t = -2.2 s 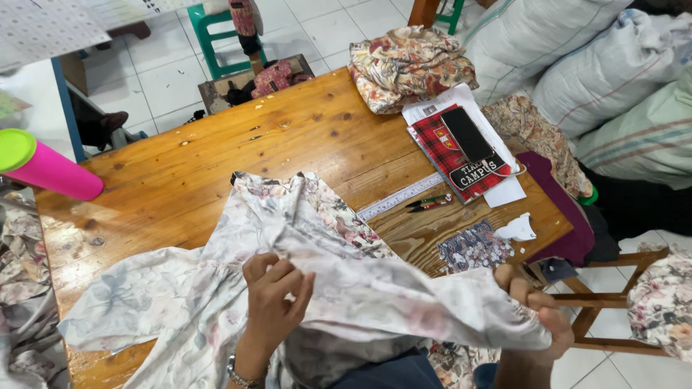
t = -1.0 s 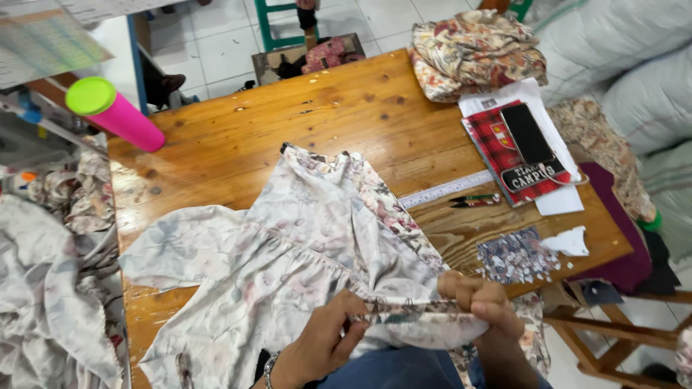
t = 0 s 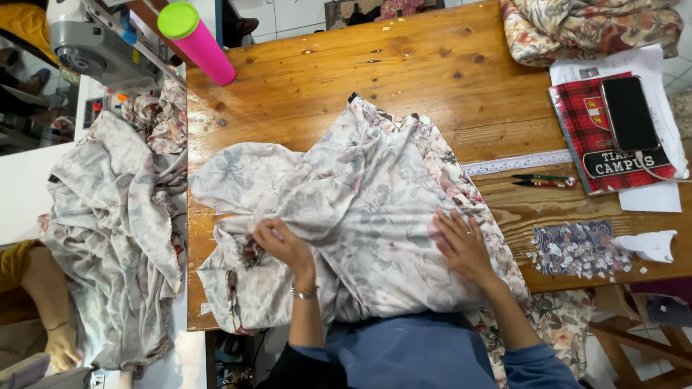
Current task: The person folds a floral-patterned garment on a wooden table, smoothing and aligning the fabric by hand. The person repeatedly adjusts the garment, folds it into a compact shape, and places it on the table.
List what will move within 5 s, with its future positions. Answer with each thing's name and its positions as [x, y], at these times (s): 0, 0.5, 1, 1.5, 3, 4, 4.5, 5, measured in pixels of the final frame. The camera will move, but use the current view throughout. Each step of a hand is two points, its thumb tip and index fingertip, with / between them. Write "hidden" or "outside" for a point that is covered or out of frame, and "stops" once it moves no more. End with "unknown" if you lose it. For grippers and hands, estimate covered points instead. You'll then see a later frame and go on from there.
left hand: [296, 226]/[295, 230] [387, 241]/[378, 231] [390, 260]/[357, 233] [367, 259]/[357, 249] [403, 296]/[377, 240] [388, 220]/[388, 211] [353, 233]/[334, 206] [341, 237]/[338, 230]
right hand: [446, 240]/[443, 215] [484, 218]/[483, 202] [440, 209]/[438, 191] [544, 225]/[547, 210] [444, 246]/[443, 251] [464, 243]/[503, 229] [357, 221]/[361, 209] [467, 219]/[472, 206]

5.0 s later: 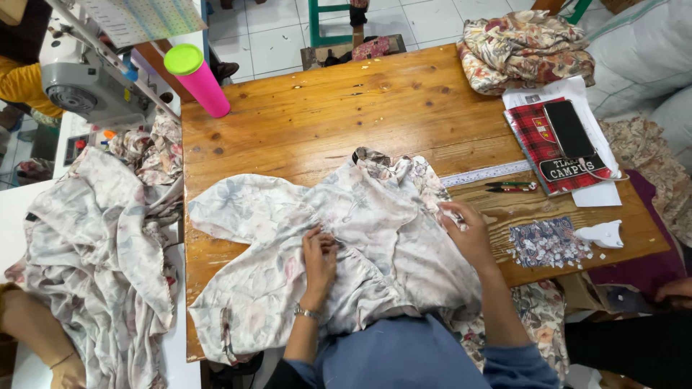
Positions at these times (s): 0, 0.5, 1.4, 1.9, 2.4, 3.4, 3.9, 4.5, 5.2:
pale floral blouse: [341, 249] [362, 294] [370, 216] [371, 254] [380, 251] [335, 271] [353, 260] [378, 218] [410, 237]
left hand: [336, 252]/[332, 245] [442, 339]/[445, 321] [301, 299]/[298, 290] [315, 348]/[312, 325] [336, 173]/[350, 169] [155, 321]/[160, 314] [181, 310]/[193, 314] [412, 241]/[415, 203] [378, 219]/[383, 209]
right hand: [447, 220]/[449, 210] [415, 301]/[413, 281] [436, 263]/[435, 247] [429, 318]/[425, 300] [394, 264]/[397, 236] [329, 194]/[324, 188] [334, 206]/[326, 190] [526, 203]/[486, 172] [508, 245]/[522, 225]

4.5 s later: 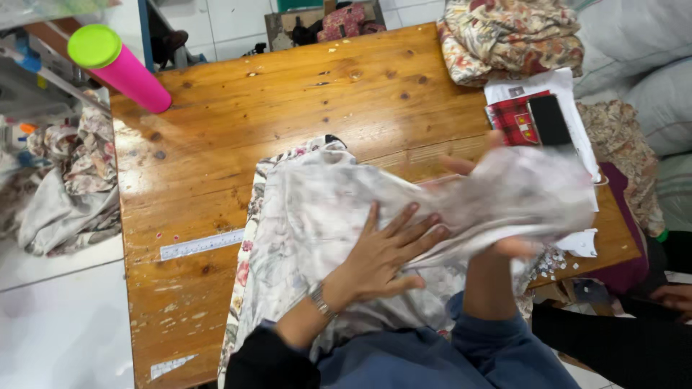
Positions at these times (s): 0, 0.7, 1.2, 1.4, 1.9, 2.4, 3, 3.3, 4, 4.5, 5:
pale floral blouse: [362, 243] [397, 251] [379, 254] [391, 261] [397, 266] [400, 275] [409, 271] [403, 275] [388, 277] [381, 269] [382, 266]
thread snips: [496, 202] [496, 202] [498, 215] [500, 221] [469, 284] [496, 351] [499, 371] [501, 382] [547, 354] [514, 318] [470, 319]
left hand: [401, 268]/[406, 224] [361, 226]/[368, 214] [385, 263]/[375, 258] [402, 278]/[395, 277] [422, 302]/[425, 292] [424, 347]/[424, 337] [441, 362]/[441, 357] [434, 360]/[432, 359] [411, 335]/[399, 336] [384, 318]/[387, 306] [405, 348]/[405, 335]
right hand: [536, 240]/[491, 195] [504, 264]/[521, 241] [499, 200]/[497, 193] [486, 224]/[487, 217] [450, 284]/[454, 269] [470, 358]/[476, 351] [469, 361]/[467, 359] [457, 364]/[458, 362] [480, 356]/[474, 339] [474, 319]/[498, 312] [447, 324]/[450, 315]

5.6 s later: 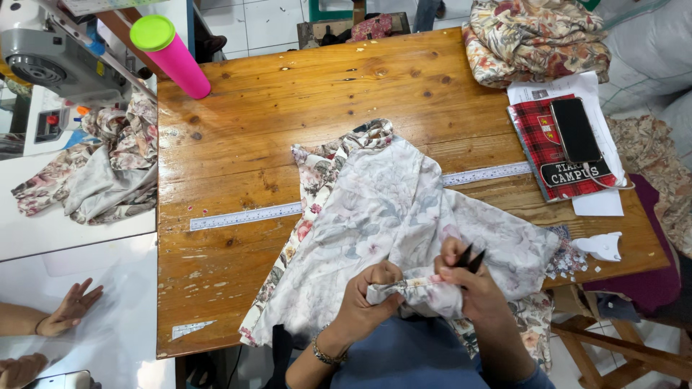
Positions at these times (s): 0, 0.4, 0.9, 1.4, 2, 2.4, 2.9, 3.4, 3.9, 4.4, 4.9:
thread snips: [467, 263] [480, 295] [442, 283] [441, 275] [440, 263] [415, 274] [414, 278] [408, 277] [444, 281] [477, 312] [463, 300]
left hand: [401, 300]/[381, 295] [407, 294]/[392, 292] [393, 283]/[385, 274] [399, 284]/[393, 278] [396, 269]/[390, 270] [397, 270]/[392, 269] [395, 268]/[389, 266] [394, 274]/[387, 267] [402, 288]/[405, 273] [357, 260]/[349, 250] [390, 278]/[354, 254]
right hand: [442, 273]/[449, 262] [453, 291]/[444, 279] [414, 281]/[418, 258] [422, 283]/[425, 274] [438, 277]/[439, 246] [412, 278]/[411, 260] [410, 283]/[408, 263] [407, 282]/[404, 266] [408, 292]/[414, 251] [440, 306]/[454, 300] [420, 292]/[429, 273]

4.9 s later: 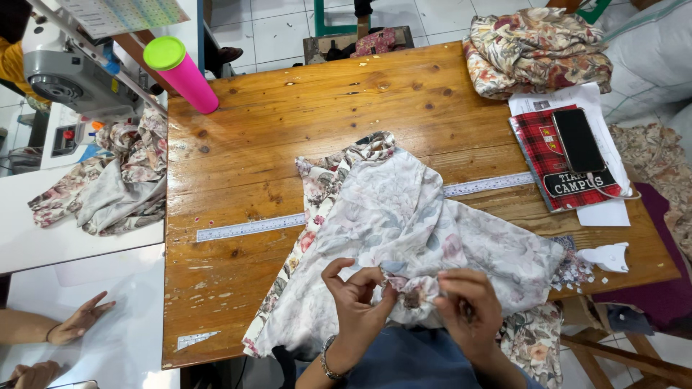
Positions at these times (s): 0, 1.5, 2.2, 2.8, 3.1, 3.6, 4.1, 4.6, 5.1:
pale floral blouse: [389, 243] [394, 246] [372, 282] outside outside outside outside outside outside
thread snips: [466, 309] hidden [504, 181] stops
left hand: [393, 287]/[357, 262] [378, 271]/[375, 241] [311, 258]/[305, 249] outside outside outside outside outside outside
right hand: [422, 300]/[431, 281] [626, 287]/[639, 286] [441, 239]/[442, 227] outside outside outside outside outside outside

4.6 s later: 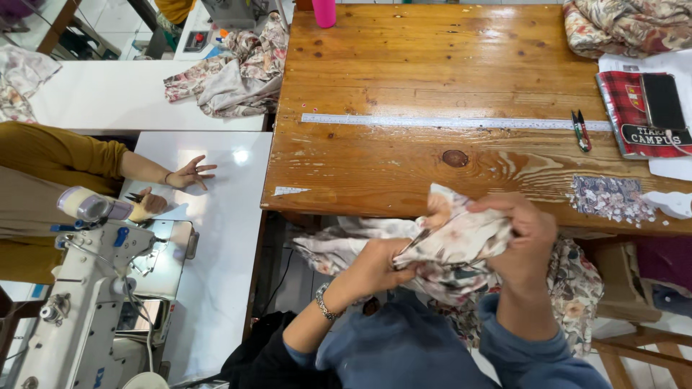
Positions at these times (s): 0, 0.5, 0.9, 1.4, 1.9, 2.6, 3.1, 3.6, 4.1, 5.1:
pale floral blouse: [432, 249] [430, 271] [422, 233] [462, 222] [540, 262] [437, 110] [437, 91] [431, 85] [419, 92] [425, 100]
left hand: [413, 267]/[414, 247] [461, 326]/[483, 304] [466, 303]/[459, 300] [319, 221]/[334, 209] [412, 246]/[414, 225] [360, 117]/[346, 99] [345, 104]/[340, 88] [395, 143]/[386, 132] [411, 176]/[408, 156] [337, 108]/[324, 91]
right hand: [479, 222]/[487, 208] [382, 246]/[386, 222] [406, 224]/[416, 200] [576, 236]/[607, 234] [518, 205]/[553, 189] [516, 122]/[526, 110] [494, 71]/[497, 56] [414, 143]/[410, 137] [383, 86]/[380, 72] [481, 79]/[491, 59]

